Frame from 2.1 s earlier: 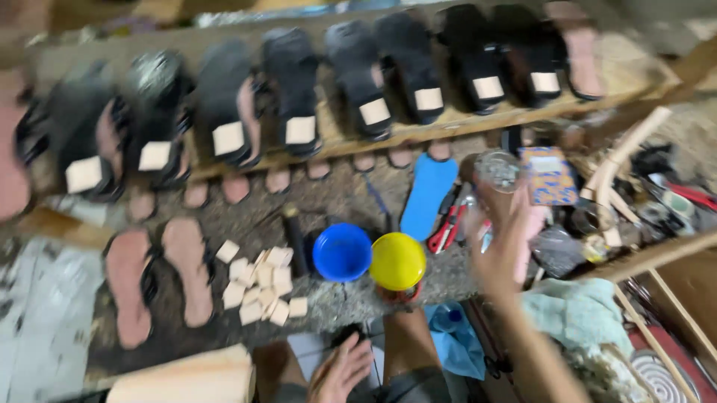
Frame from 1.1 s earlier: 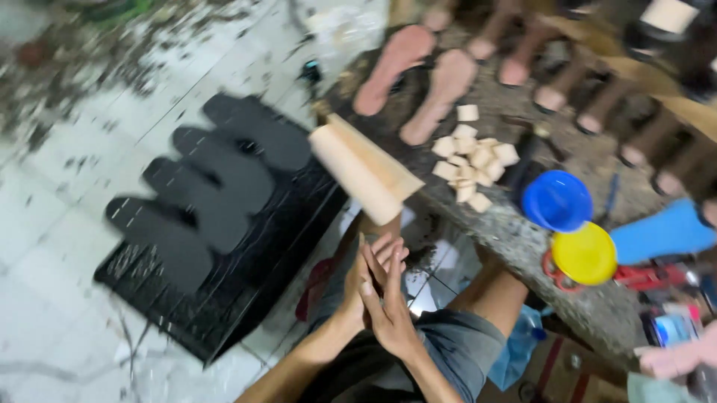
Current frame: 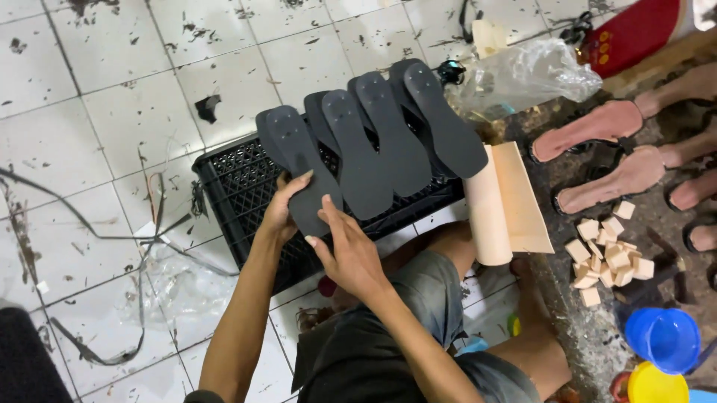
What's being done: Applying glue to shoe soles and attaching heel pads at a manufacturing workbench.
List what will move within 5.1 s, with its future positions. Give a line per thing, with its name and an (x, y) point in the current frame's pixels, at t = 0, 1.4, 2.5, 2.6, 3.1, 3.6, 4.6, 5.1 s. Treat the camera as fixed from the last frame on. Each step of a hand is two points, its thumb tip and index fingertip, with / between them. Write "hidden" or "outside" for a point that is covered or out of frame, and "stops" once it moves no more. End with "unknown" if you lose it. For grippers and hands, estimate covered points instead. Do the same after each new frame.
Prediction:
stack of black soles: (298, 170) (612, 402) outside outside outside outside stops
black sole: hidden hidden hidden hidden (614, 397) (629, 394) (693, 388) outside
left hand: (309, 170)/(291, 168) outside/(578, 348) outside/(594, 393) outside/(600, 387) (585, 382)/(559, 374) (598, 382)/(576, 373) (688, 344)/(712, 393) (683, 379)/(696, 399)
right hand: (312, 238)/(328, 194) (603, 392)/(634, 369) outside outside outside outside (714, 386)/outside outside

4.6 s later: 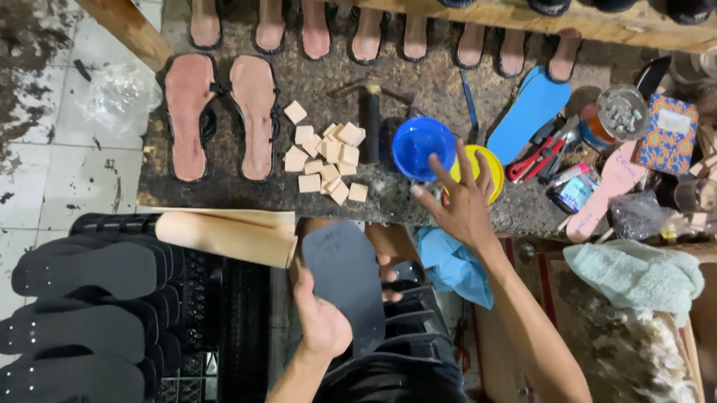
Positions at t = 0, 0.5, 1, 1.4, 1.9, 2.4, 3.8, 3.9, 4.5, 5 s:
black sole: (345, 287) (375, 294) (375, 301) (377, 302) (379, 299) (396, 297) (368, 319) (372, 318) (355, 298) (343, 276)
left hand: (302, 270)/(369, 259) (334, 290)/(382, 261) (341, 321)/(372, 293) (342, 320)/(363, 276) (327, 302)/(390, 265) (398, 371)/(392, 270) (312, 331)/(368, 277) (311, 331)/(377, 274) (317, 274)/(366, 259) (315, 290)/(332, 250)
right hand: (413, 201)/(424, 164) (415, 349)/(386, 267) (377, 362)/(387, 265) (377, 358)/(377, 269) (377, 358)/(357, 290) (415, 274)/(458, 206) (380, 378)/(356, 290) (404, 355)/(387, 261) (418, 267)/(388, 229) (414, 186)/(429, 147)

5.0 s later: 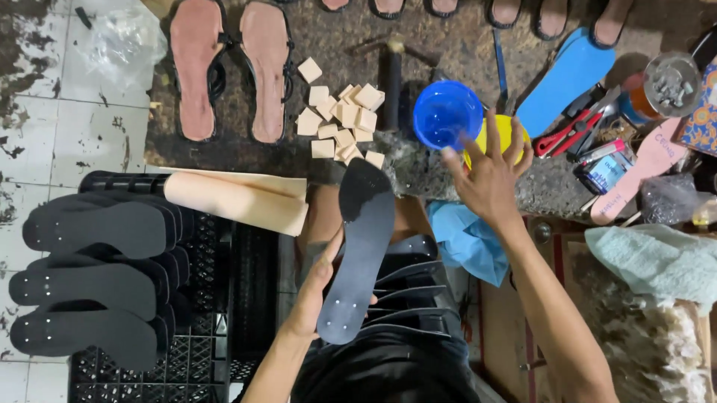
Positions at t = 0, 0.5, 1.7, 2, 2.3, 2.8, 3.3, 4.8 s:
black sole: (358, 252) (382, 267) (388, 245) (404, 265) (407, 244) (398, 230) (392, 233) (382, 291)
left hand: (330, 266)/(348, 224) (342, 320)/(378, 255) (306, 307)/(375, 240) (323, 329)/(394, 262) (315, 309)/(393, 253) (292, 279)/(385, 237) (290, 260)/(383, 230) (332, 234)/(377, 217)
right hand: (439, 160)/(460, 117) (391, 343)/(390, 251) (379, 358)/(380, 271) (409, 339)/(400, 246) (392, 367)/(382, 287) (385, 374)/(387, 282) (381, 398)/(367, 317) (388, 300)/(374, 222)

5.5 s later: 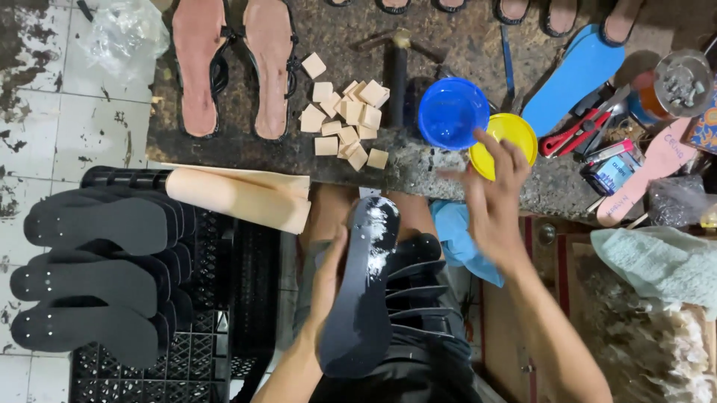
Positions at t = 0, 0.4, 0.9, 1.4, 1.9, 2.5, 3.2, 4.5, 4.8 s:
black sole: (362, 284) (376, 305) (369, 309) (363, 305) (330, 285) (354, 286) (364, 298) (320, 284) (315, 284)
left hand: (342, 227)/(370, 228) (364, 247)/(386, 214) (363, 247)/(389, 218) (352, 238)/(367, 203) (308, 222)/(336, 208) (340, 230)/(374, 228) (355, 249)/(363, 208) (333, 243)/(321, 211) (334, 272)/(311, 232)
right hand: (461, 172)/(444, 161) (406, 316)/(397, 237) (435, 300)/(423, 209) (373, 360)/(372, 280) (423, 157)/(436, 126) (420, 292)/(389, 250) (369, 384)/(357, 316) (374, 166)/(381, 129) (381, 163)/(379, 122)

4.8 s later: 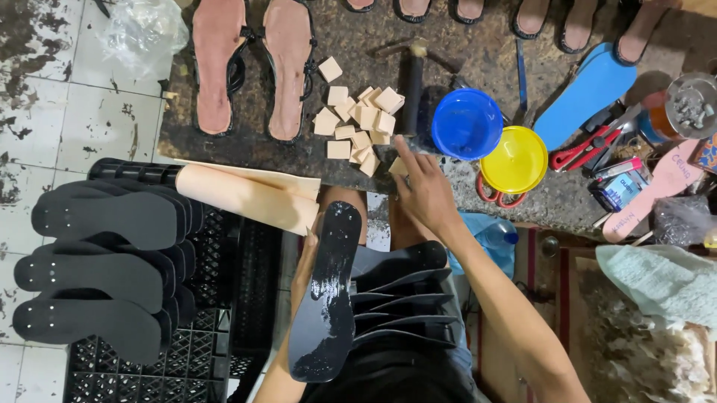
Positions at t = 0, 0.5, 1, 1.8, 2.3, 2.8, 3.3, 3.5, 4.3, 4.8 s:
black sole: (327, 292) (323, 294) (327, 296) (340, 256) (355, 214) (344, 230) (366, 290) (368, 304) (368, 294) (365, 300)
beige square heel pad: (369, 165) (372, 163) (374, 174) (375, 174) (403, 153) (411, 159) (399, 229) (402, 247) (389, 230) (391, 236)
left hand: (346, 280)/(325, 239) (337, 278)/(308, 237) (338, 278)/(312, 239) (315, 205)/(343, 190) (336, 170)/(344, 154) (317, 181)/(342, 172) (378, 267)/(361, 225) (358, 249)/(369, 228) (361, 236)/(387, 214) (359, 242)/(384, 224)
right hand: (398, 174)/(399, 135) (369, 178)/(374, 141) (398, 188)/(371, 157) (378, 177)/(376, 143) (402, 163)/(410, 126) (412, 165)/(431, 129) (409, 232)/(432, 193) (401, 244)/(416, 185) (443, 159)/(464, 142) (450, 165)/(461, 150)

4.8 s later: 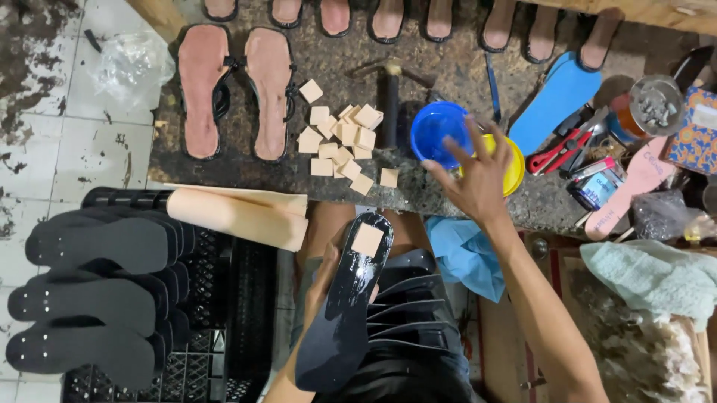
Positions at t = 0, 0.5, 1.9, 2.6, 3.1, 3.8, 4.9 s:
black sole: (345, 302) (357, 308) (348, 268) (372, 278) (367, 267) (357, 250) (350, 243)
beige square heel pad: (367, 240) (386, 244) (365, 201) (399, 205) (387, 189) (366, 174) (355, 168)
left hand: (336, 247)/(360, 229) (351, 261)/(353, 240) (330, 243)/(360, 219) (355, 264)/(369, 222) (349, 243)/(382, 207) (336, 227)/(386, 203) (321, 210)/(357, 187)
right hand: (424, 171)/(435, 156) (411, 301)/(385, 246) (451, 191)/(423, 197) (376, 351)/(369, 256) (370, 389)/(353, 283) outside/(339, 315) (400, 400)/(358, 318)

